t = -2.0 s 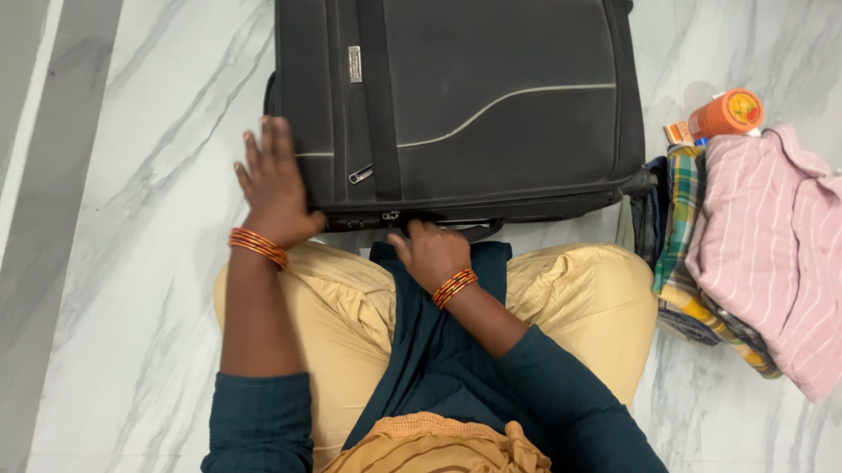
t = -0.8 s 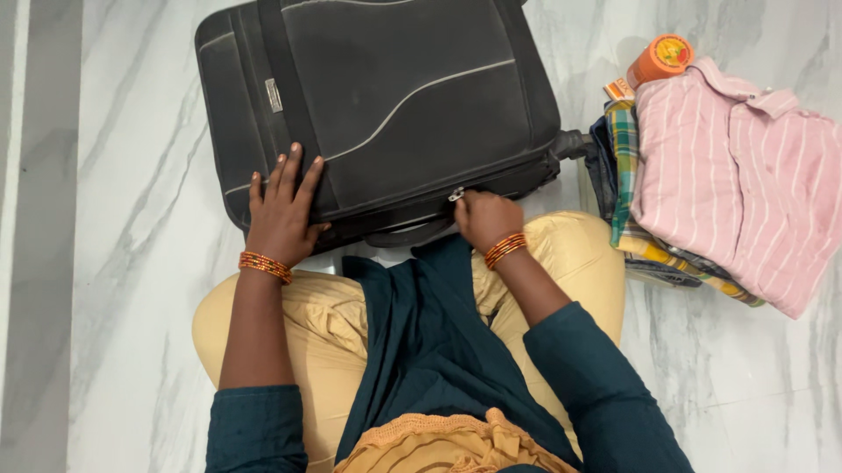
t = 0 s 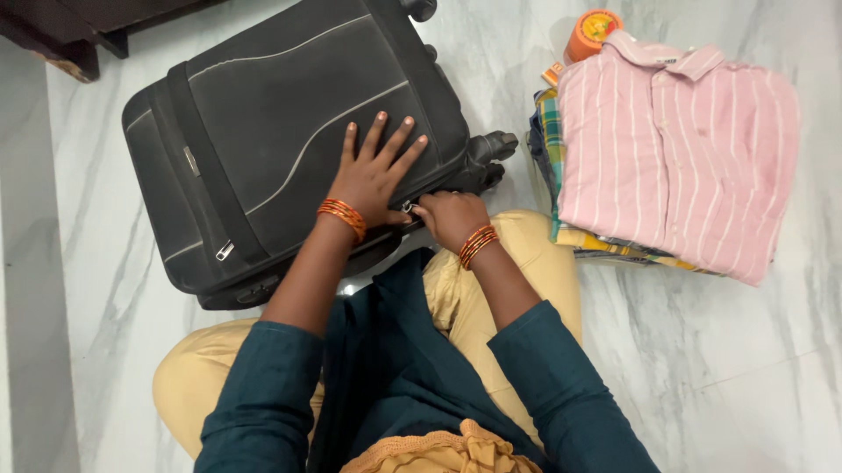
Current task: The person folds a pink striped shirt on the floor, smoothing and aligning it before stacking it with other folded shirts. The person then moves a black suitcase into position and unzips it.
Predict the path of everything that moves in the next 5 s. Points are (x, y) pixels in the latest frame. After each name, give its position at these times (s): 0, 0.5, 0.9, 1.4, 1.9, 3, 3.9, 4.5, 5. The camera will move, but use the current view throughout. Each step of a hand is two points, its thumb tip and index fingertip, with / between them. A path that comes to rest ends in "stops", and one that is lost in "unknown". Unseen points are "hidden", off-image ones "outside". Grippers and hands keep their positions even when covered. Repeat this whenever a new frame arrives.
black wheeled suitcase: (300, 142) (324, 128) (315, 137) (309, 155) (293, 151) (226, 157) (213, 164) (219, 160) (209, 172)
left hand: (408, 226)/(423, 140) (413, 210)/(428, 137) (407, 210)/(416, 142) (407, 215)/(408, 155) (392, 231)/(367, 188) (234, 260)/(192, 225) (257, 294)/(267, 272) (290, 279)/(294, 284) (284, 286)/(287, 292)
right hand: (416, 206)/(427, 210) (470, 172)/(482, 180) (477, 169)/(487, 171) (482, 160)/(496, 154) (494, 171)/(480, 144) (343, 300)/(365, 270) (304, 282)/(309, 274) (315, 281)/(320, 274) (341, 231)/(349, 229)

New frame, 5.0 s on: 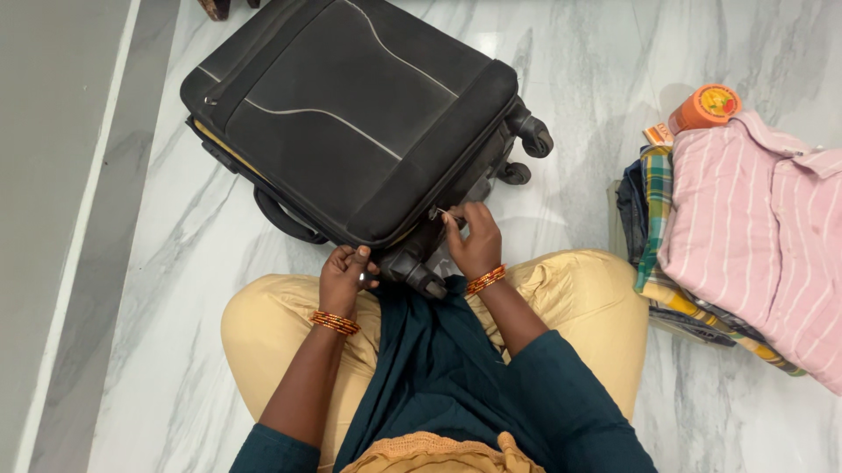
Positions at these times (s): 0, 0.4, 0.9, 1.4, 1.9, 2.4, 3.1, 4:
left hand: (365, 245)/(362, 252) (363, 240)/(307, 212) (454, 184)/(450, 114) (451, 185)/(447, 117) (446, 185)/(441, 119) (445, 186)/(438, 120) (446, 187)/(442, 121) (431, 240)/(415, 192)
right hand: (445, 215)/(454, 216) (444, 218)/(451, 211) (443, 220)/(449, 212) (447, 215)/(456, 214) (447, 212)/(456, 212) (464, 189)/(474, 192) (493, 151)/(503, 154) (520, 156)/(540, 130)

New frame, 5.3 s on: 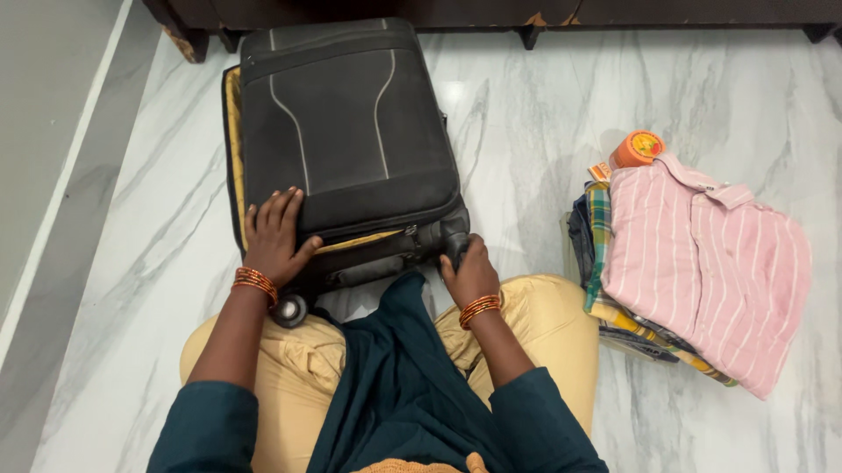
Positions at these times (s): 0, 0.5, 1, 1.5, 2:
black wheeled suitcase: (346, 147) (345, 155) (358, 148) (362, 148) (364, 140)
left hand: (325, 243)/(299, 192) (466, 215)/(459, 162) (453, 206)/(454, 178) (453, 206)/(453, 178) (457, 202)/(459, 173)
right hand: (442, 259)/(473, 238) (400, 243)/(420, 214) (426, 237)/(433, 229) (466, 214)/(476, 217) (474, 185)/(486, 187)

